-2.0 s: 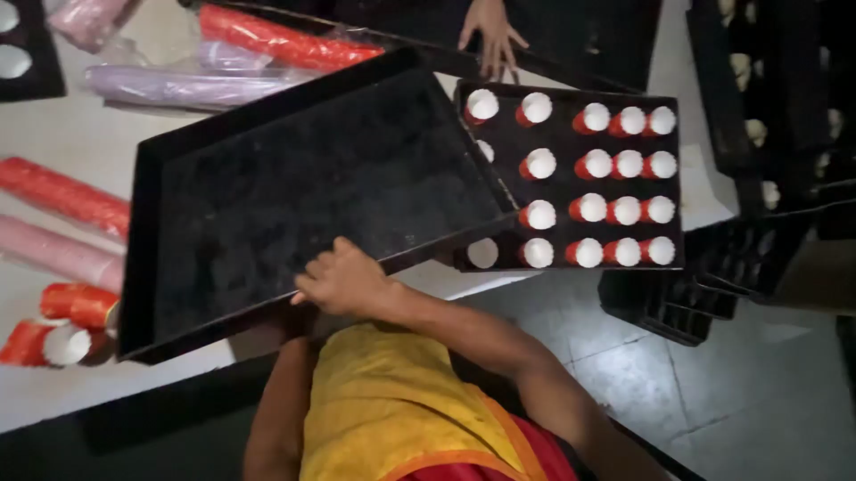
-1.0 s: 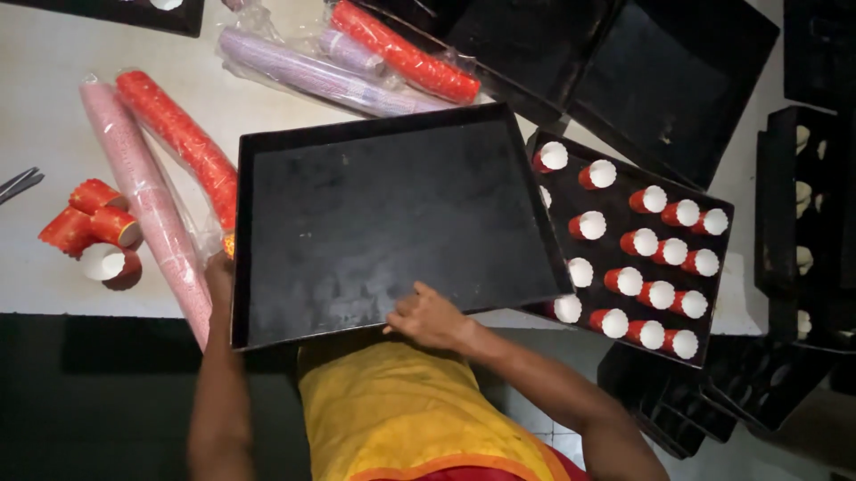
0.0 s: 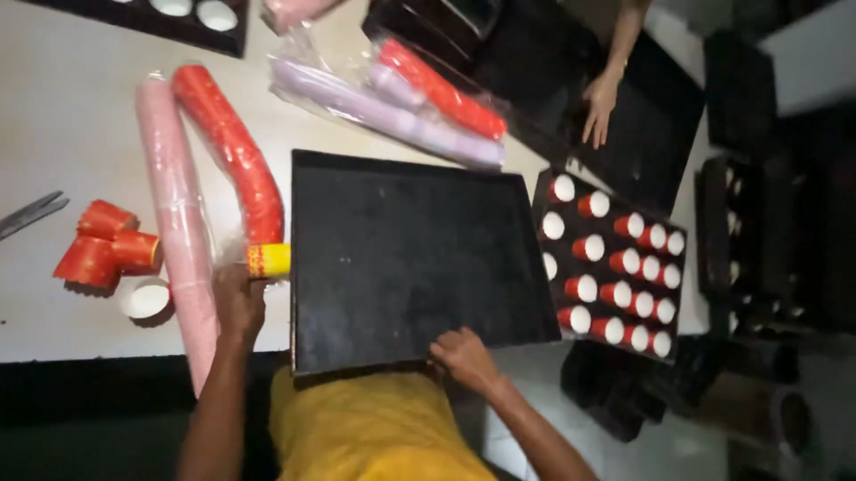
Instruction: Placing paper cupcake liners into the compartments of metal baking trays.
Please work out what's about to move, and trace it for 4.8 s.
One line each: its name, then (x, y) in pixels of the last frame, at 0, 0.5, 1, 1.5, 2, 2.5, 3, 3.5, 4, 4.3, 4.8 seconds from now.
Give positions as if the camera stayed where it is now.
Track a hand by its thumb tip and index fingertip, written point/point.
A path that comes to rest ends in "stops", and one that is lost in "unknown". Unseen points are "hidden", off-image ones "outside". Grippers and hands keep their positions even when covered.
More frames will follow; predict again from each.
black metal baking tray: (417, 265) (425, 248) (404, 245) (412, 242) (438, 229) stops
nested paper cupcake liners: (267, 261) (274, 238) (245, 232) (307, 220) (403, 275) (394, 269) (367, 248) (361, 250) (371, 258) (366, 232) (339, 228)
yellow paper cupcake liner: hidden hidden hidden hidden hidden hidden (417, 302) (377, 307) (392, 309) (392, 309) (370, 292)
left hand: (260, 266)/(257, 273) (262, 260)/(262, 252) (253, 244)/(244, 236) (310, 233)/(300, 222) (396, 284)/(396, 274) (388, 277)/(385, 267) (368, 256)/(360, 248) (363, 257)/(351, 250) (369, 267)/(361, 263) (370, 258)/(367, 250) (337, 235)/(329, 232)
right hand: (441, 347)/(438, 343) (451, 338)/(457, 331) (396, 353)/(409, 345) (396, 345)/(399, 331) (397, 291)/(416, 262) (395, 294)/(412, 270) (398, 306)/(414, 280) (372, 328)/(377, 309) (559, 254)/(577, 261) (376, 293)/(357, 232) (374, 300)/(384, 273)

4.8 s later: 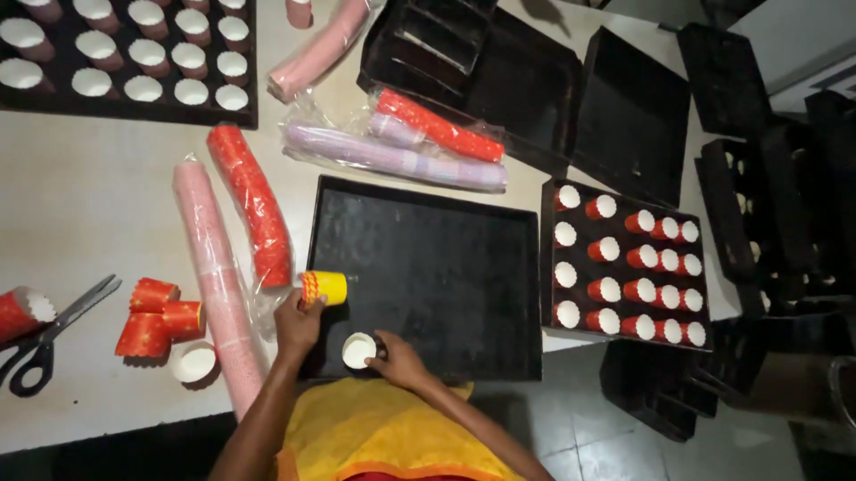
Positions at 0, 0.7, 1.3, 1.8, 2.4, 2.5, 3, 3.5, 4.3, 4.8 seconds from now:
nested paper cupcake liners: (322, 289) (318, 284) (362, 295) (342, 289) (271, 268) (264, 270) (283, 273) (325, 286) (263, 290) (279, 286)
yellow paper cupcake liner: (358, 350) (325, 354) (319, 369) stops
yellow paper cupcake liner: hidden hidden hidden (390, 291) (334, 303) (329, 304) (320, 311) (302, 317) stops
left hand: (321, 296)/(313, 294) (312, 299)/(307, 296) (352, 308)/(353, 301) (331, 299)/(330, 292) (252, 285)/(259, 268) (245, 289)/(251, 271) (265, 286)/(271, 272) (321, 308)/(318, 297) (260, 297)/(259, 292) (278, 293)/(276, 283)
right hand: (364, 359)/(371, 329) (343, 351)/(341, 324) (384, 305)/(388, 279) (401, 304)/(406, 284) (345, 319)/(347, 290) (339, 321)/(341, 291) (327, 332)/(321, 288) (347, 305)/(350, 266) (334, 276)/(342, 253) (336, 291)/(339, 254)

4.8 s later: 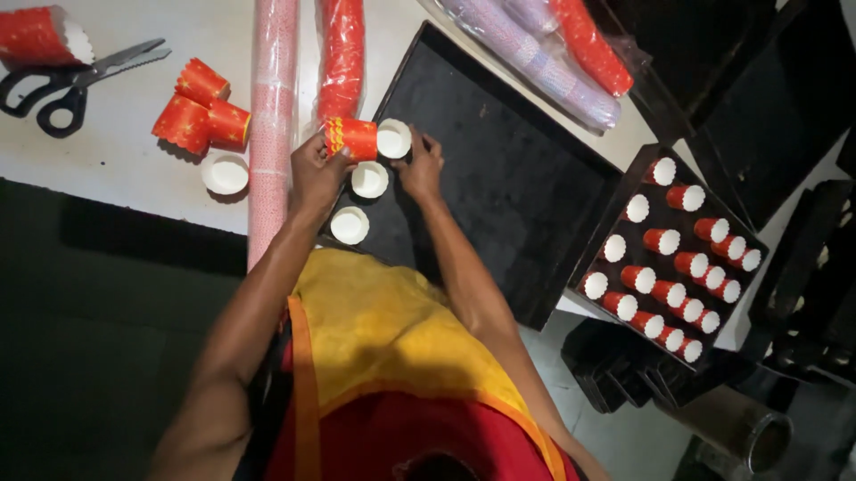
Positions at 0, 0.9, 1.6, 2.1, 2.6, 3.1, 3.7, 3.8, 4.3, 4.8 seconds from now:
nested paper cupcake liners: (350, 139) (342, 138) (334, 139) (337, 139) (330, 146) (330, 142) (329, 150) (327, 148) (325, 143) (364, 158)
yellow paper cupcake liner: (369, 179) (369, 179) (369, 179) (369, 179) (369, 179) (369, 179) (369, 179) (369, 179) (372, 170) (382, 130)
yellow paper cupcake liner: (392, 138) (377, 141) (377, 141) (377, 141) (377, 141) (377, 140) (395, 116) (398, 107) stops
red paper cupcake liner: hidden (452, 136) (401, 98) (397, 98) (428, 69) (422, 65) stops
left hand: (347, 147)/(348, 133) (339, 150)/(339, 137) (333, 150)/(331, 140) (336, 150)/(333, 134) (328, 161)/(326, 152) (331, 154)/(329, 147) (329, 160)/(326, 150) (328, 159)/(325, 146) (327, 156)/(325, 148) (355, 170)/(358, 162)
right hand: (394, 162)/(414, 124) (455, 149)/(460, 132) (401, 129)/(433, 81) (400, 125)/(413, 96) (426, 98)/(435, 83) (391, 144)/(400, 140) (415, 123)/(424, 135) (407, 138)/(415, 149) (392, 165)/(395, 163) (401, 170)/(401, 157)

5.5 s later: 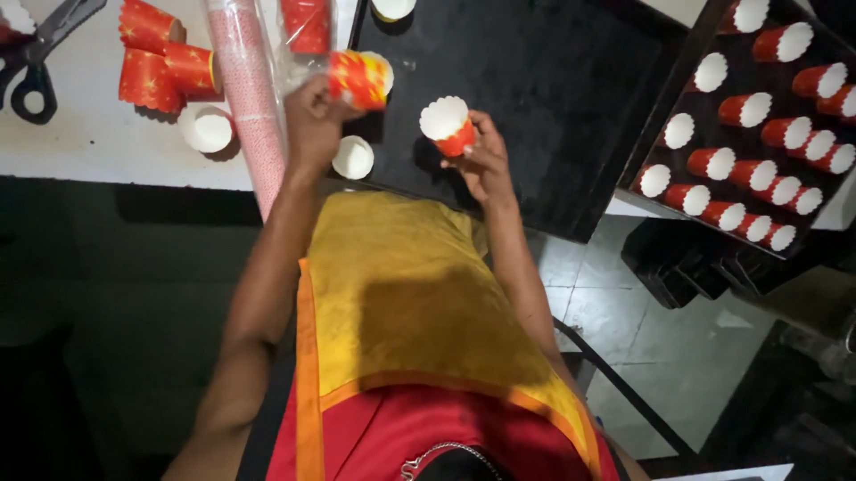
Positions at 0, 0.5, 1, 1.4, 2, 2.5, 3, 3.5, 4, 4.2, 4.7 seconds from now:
nested paper cupcake liners: (358, 80) (331, 76) (374, 91) (386, 97) (393, 102) (422, 125) (395, 104) (417, 115) (441, 135) (446, 143) (527, 200)
red paper cupcake liner: (448, 126) (412, 167) (414, 168) (402, 166) (407, 168) stops
red and yellow paper cupcake liner: hidden hidden hidden hidden hidden hidden (473, 162) (466, 182) (473, 186) stops
left hand: (350, 92)/(352, 82) (326, 87)/(327, 77) (368, 105)/(369, 97) (379, 110)/(377, 102) (388, 116)/(386, 107) (417, 142)/(416, 135) (396, 120)/(394, 112) (411, 134)/(408, 128) (433, 167)/(438, 162) (434, 169)/(447, 165) (157, 122)/(143, 110)
right hand: (463, 148)/(462, 112) (420, 191)/(417, 140) (426, 156)/(432, 151) (417, 162)/(425, 158) (426, 161)/(432, 160) (424, 154)/(440, 112) (464, 174)/(486, 144) (476, 201)/(473, 157) (458, 154)/(466, 132) (472, 148)/(469, 138) (551, 199)/(550, 192)

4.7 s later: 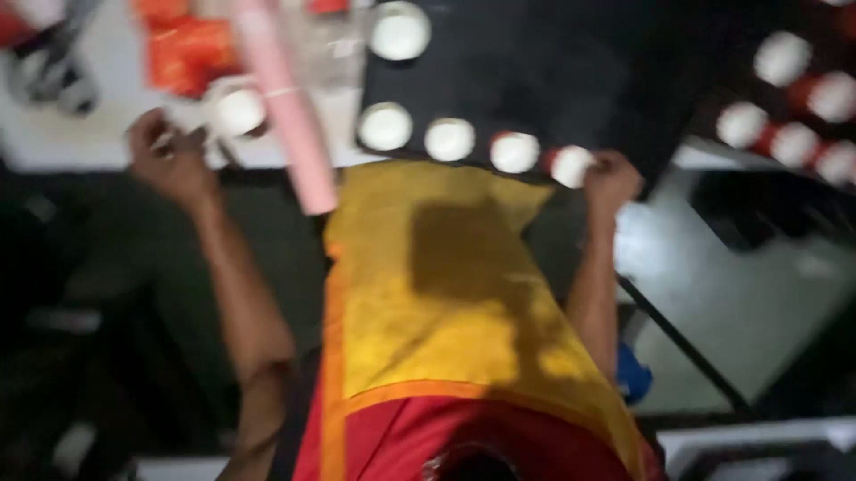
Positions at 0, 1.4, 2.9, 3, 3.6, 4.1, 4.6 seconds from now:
red star-patterned cupcake liner: (237, 110) (607, 146) (477, 174) (481, 174) (401, 98) (328, 64) (355, 70)
red star-patterned cupcake liner: hidden hidden hidden hidden (648, 145) (636, 175) (641, 174)
left hand: (181, 122)/(166, 111) (250, 84)/(231, 76) (522, 215)/(539, 137) (521, 221)/(538, 138) (457, 135)/(434, 62) (401, 85)/(349, 28) (405, 98)/(370, 35)
right hand: (599, 162)/(597, 154) (633, 147)/(633, 140) (555, 157)/(565, 149) (545, 171)/(562, 150) (661, 150)/(662, 136) (648, 177)/(655, 167) (653, 173)/(664, 170)

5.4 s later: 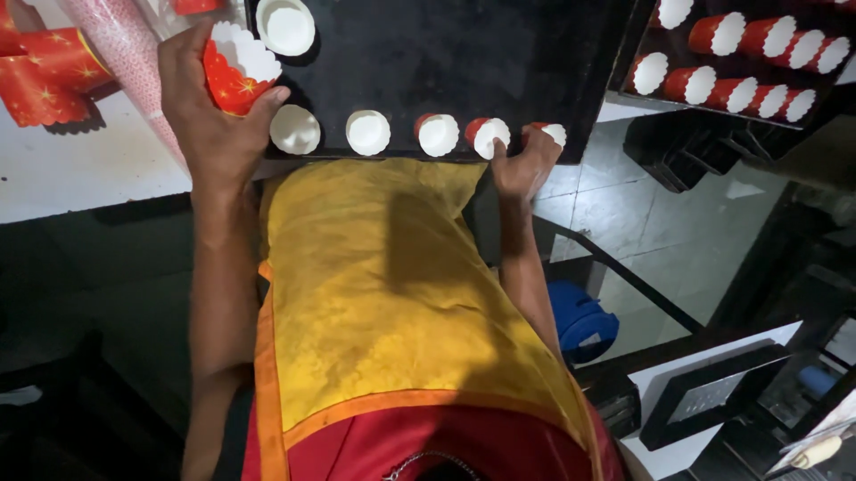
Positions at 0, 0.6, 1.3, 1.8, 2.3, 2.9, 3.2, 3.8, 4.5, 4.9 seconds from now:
nested paper cupcake liners: (488, 136) (488, 136) (488, 136) (489, 135) (506, 138) stops
red and yellow paper cupcake liner: (436, 134) (436, 134) (436, 134) (436, 134) (436, 134) (436, 134) (447, 138) (462, 133) stops
red star-patterned cupcake liner: (241, 68) (241, 66) (244, 71) (252, 75) (243, 75) (246, 72) (256, 78) (270, 75) (324, 90) (369, 40)
left hand: (288, 96)/(215, 31) (282, 97)/(219, 29) (283, 103)/(225, 35) (287, 103)/(230, 38) (277, 108)/(222, 41) (284, 106)/(227, 37) (295, 107)/(237, 44) (305, 111)/(247, 38) (352, 129)/(305, 49) (110, 68)/(39, 44)
right hand: (495, 139)/(523, 130) (537, 147)/(549, 141) (544, 148)/(553, 146) (505, 133)/(514, 129) (529, 141)/(528, 138) (465, 131)/(475, 133) (464, 136)/(469, 137) (394, 125)/(405, 114) (369, 110)/(375, 91) (389, 34)/(393, 28)

